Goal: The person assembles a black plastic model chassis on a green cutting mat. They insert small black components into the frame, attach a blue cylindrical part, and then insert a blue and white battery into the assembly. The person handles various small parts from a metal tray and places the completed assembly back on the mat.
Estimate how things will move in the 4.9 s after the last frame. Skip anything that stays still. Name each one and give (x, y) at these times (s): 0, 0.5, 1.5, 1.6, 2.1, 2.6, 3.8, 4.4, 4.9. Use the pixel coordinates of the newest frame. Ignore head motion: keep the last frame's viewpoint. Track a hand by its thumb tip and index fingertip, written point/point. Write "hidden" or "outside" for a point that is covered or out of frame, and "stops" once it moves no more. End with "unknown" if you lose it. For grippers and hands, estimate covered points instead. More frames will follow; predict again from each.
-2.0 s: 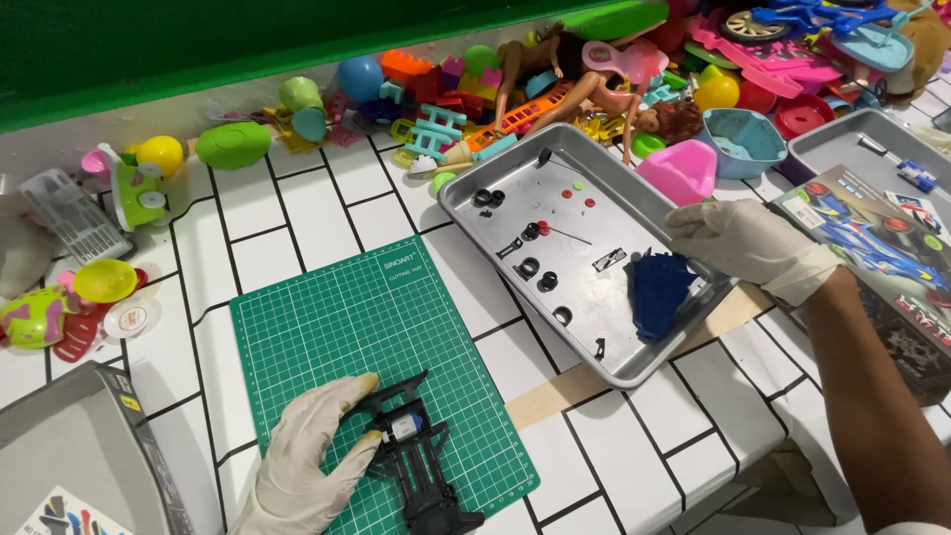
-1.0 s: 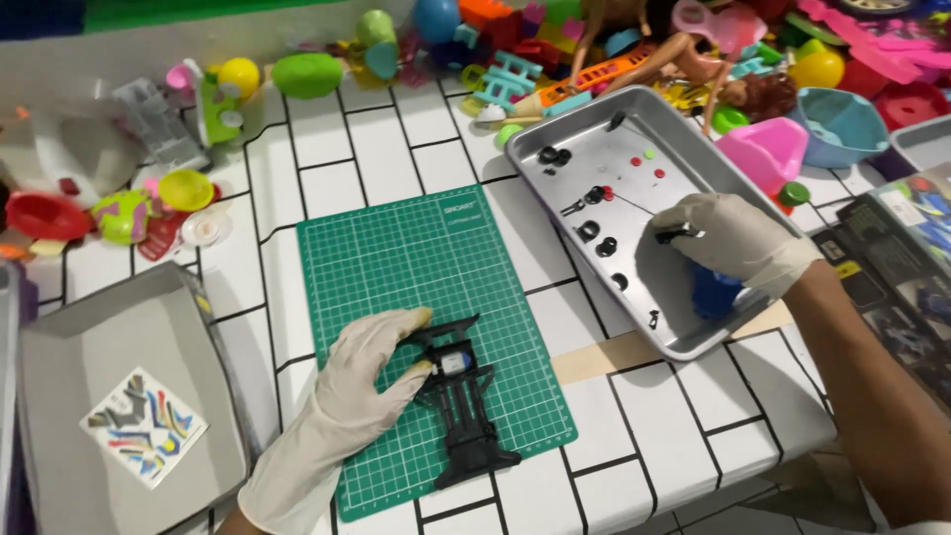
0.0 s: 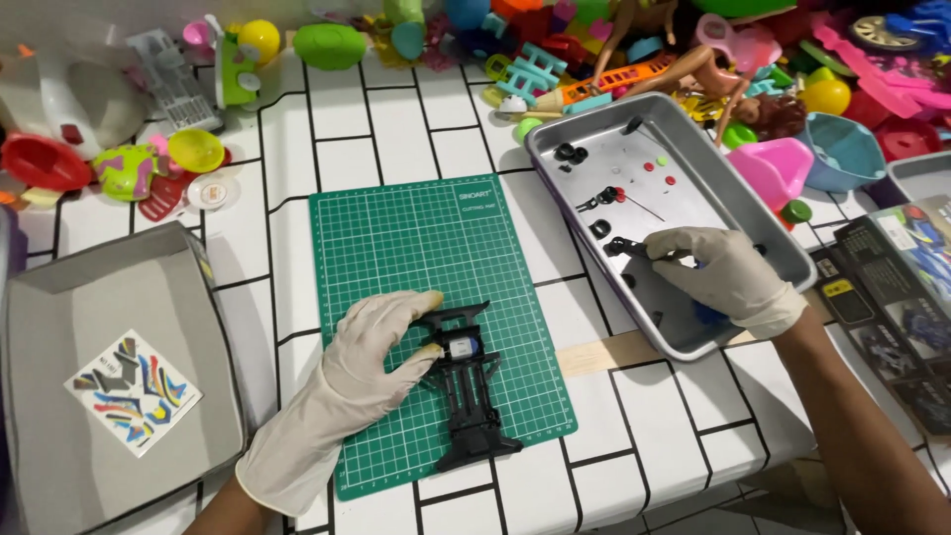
small black slotted plastic bracket: (639, 250) (649, 249) (642, 246) (649, 247) (662, 247) hidden (642, 242) stops
left hand: (436, 352)/(438, 301) (434, 352)/(437, 300) (411, 358)/(441, 282) (409, 368)/(439, 274) (425, 381)/(416, 248) (425, 380)/(413, 252) (450, 374)/(443, 326) (461, 390)/(464, 392) (472, 405)/(445, 425)
right hand: (663, 265)/(650, 255) (684, 228)/(672, 210) (657, 250)/(644, 236) (654, 255)/(639, 238) (655, 250)/(640, 239) (603, 238)/(579, 214) (540, 353)/(525, 337) (492, 401)/(492, 385) (497, 446)/(493, 408)

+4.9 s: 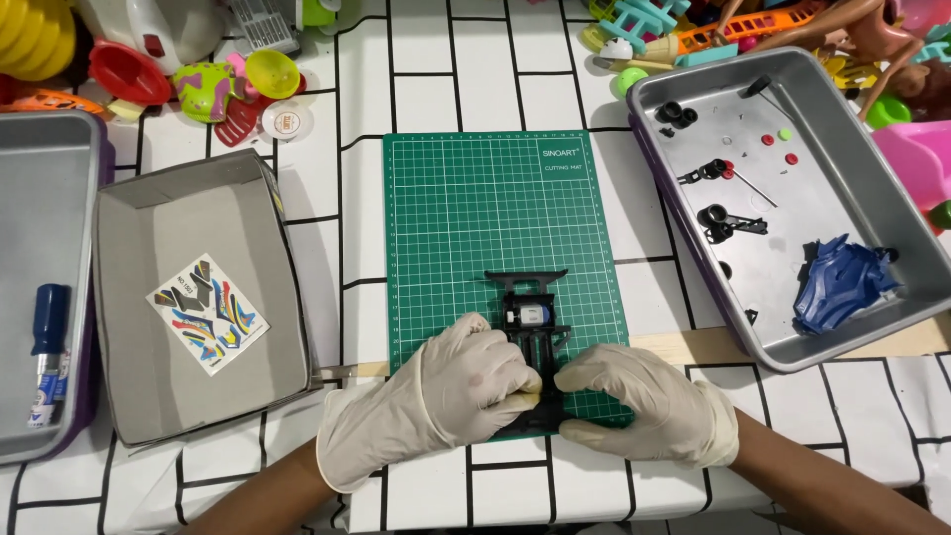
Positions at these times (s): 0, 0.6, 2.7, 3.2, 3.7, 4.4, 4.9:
blue and white battery: (56, 386) (56, 386) (56, 386) (43, 350) (53, 349) (589, 322) (535, 357)
left hand: (542, 382)/(510, 397) (533, 376)/(513, 395) (69, 408)/(39, 398) (52, 383)/(56, 315) (44, 362)/(60, 334) (534, 303)/(557, 266) (516, 399)/(463, 332)

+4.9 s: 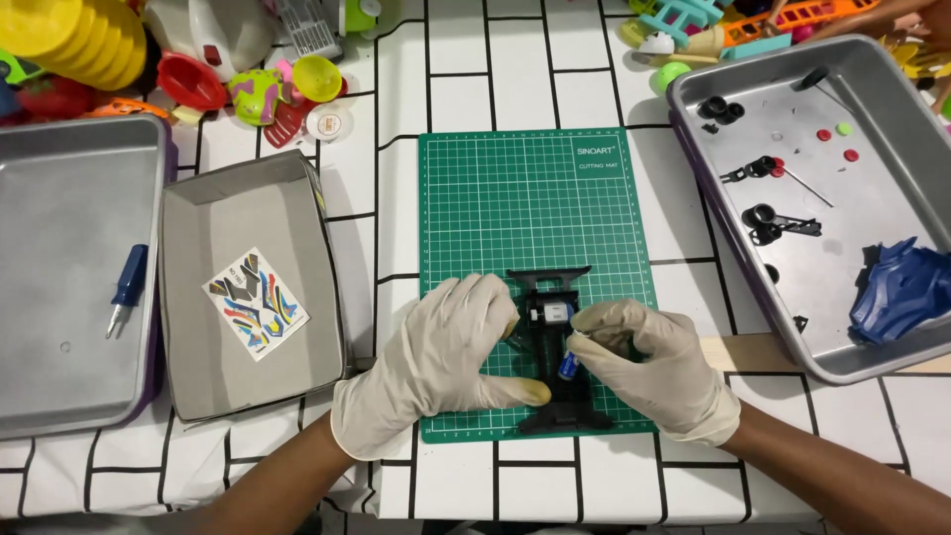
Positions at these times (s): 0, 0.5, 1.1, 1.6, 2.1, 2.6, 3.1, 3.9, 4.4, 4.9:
black plastic model car chassis: (557, 351) (555, 352) (554, 349) (548, 381) (550, 356) (557, 354) (569, 352) (548, 367) (545, 372) (541, 386)
blue and white battery: (571, 361) (552, 353) (530, 362) stops
left hand: (550, 402)/(498, 333) (548, 434)/(506, 327) (542, 413)/(504, 326) (550, 365)/(545, 285) (547, 389)/(534, 266) (547, 380)/(527, 283) (533, 363)/(504, 241) (530, 331)/(533, 320) (526, 332)/(494, 360) (529, 342)/(509, 364)
right hand: (560, 338)/(573, 326) (568, 349)/(569, 337) (587, 340)/(584, 331) (565, 376)/(577, 349) (571, 373)/(572, 360) (560, 387)/(544, 361) (576, 383)/(559, 322) (561, 356)/(573, 315) (552, 357)/(552, 333) (558, 370)/(586, 335)

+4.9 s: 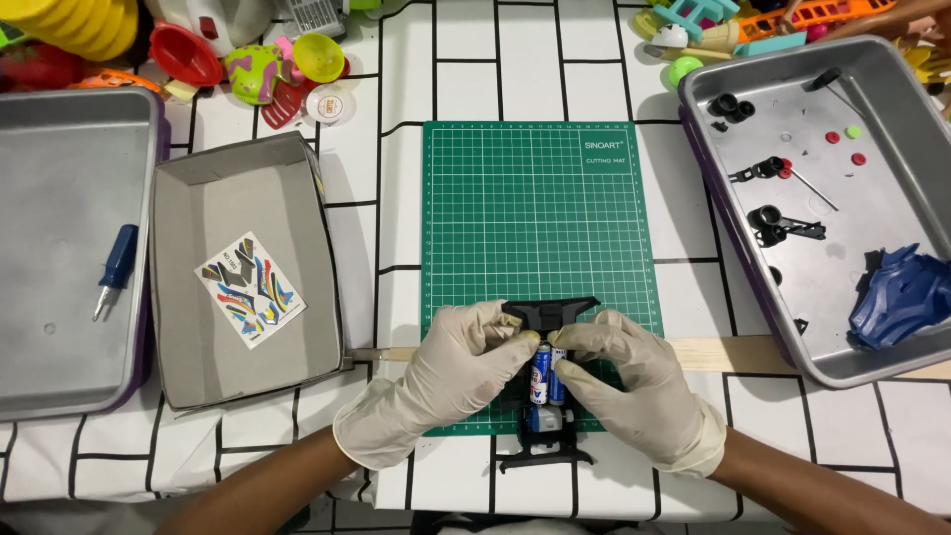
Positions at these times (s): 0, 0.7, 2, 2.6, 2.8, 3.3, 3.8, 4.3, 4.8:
black plastic model car chassis: (547, 382) (548, 382) (547, 385) (551, 371) (547, 369) (525, 353) (508, 357) stops
blue and white battery: (539, 376) (540, 379) (539, 382) (542, 368) (544, 372) (529, 354) (419, 305) (297, 250) (76, 329)
blue and white battery: (557, 376) (557, 377) (555, 382) (561, 379) (562, 378) (566, 377) (574, 328) (317, 234) (204, 274)
left hand: (537, 337)/(515, 358) (550, 350)/(539, 340) (536, 345)/(494, 361) (530, 326)/(533, 286) (527, 323)/(529, 287) (536, 310)/(524, 272) (537, 315)/(565, 293) (319, 257)/(304, 224) (131, 299)/(62, 275)
right hand: (565, 367)/(600, 333) (560, 366)/(561, 346) (562, 367)/(592, 342) (551, 363)/(550, 342) (556, 366)/(560, 357) (555, 376)/(553, 363) (588, 339)/(595, 315) (602, 326)/(598, 308) (590, 336)/(576, 325)

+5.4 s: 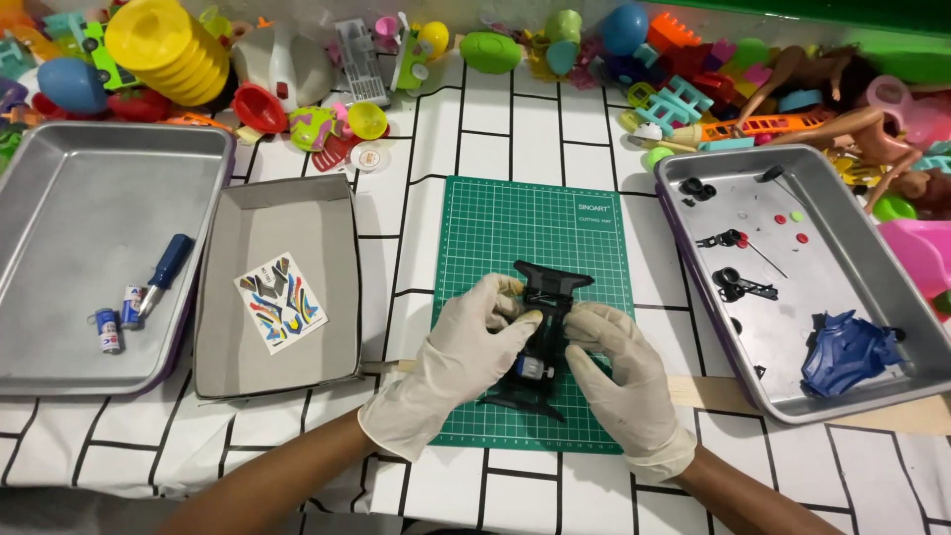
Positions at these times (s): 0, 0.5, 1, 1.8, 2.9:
black plastic model car chassis: (539, 340) (555, 359) (556, 363) (542, 361) (539, 353)
left hand: (536, 318)/(524, 300) (546, 330)/(548, 319) (540, 335)/(541, 324) (529, 324)/(525, 325) (524, 322)/(527, 308)
right hand: (572, 352)/(565, 318) (580, 340)/(581, 313) (575, 340)/(568, 326) (855, 343)/(880, 346) (776, 293)/(769, 288)

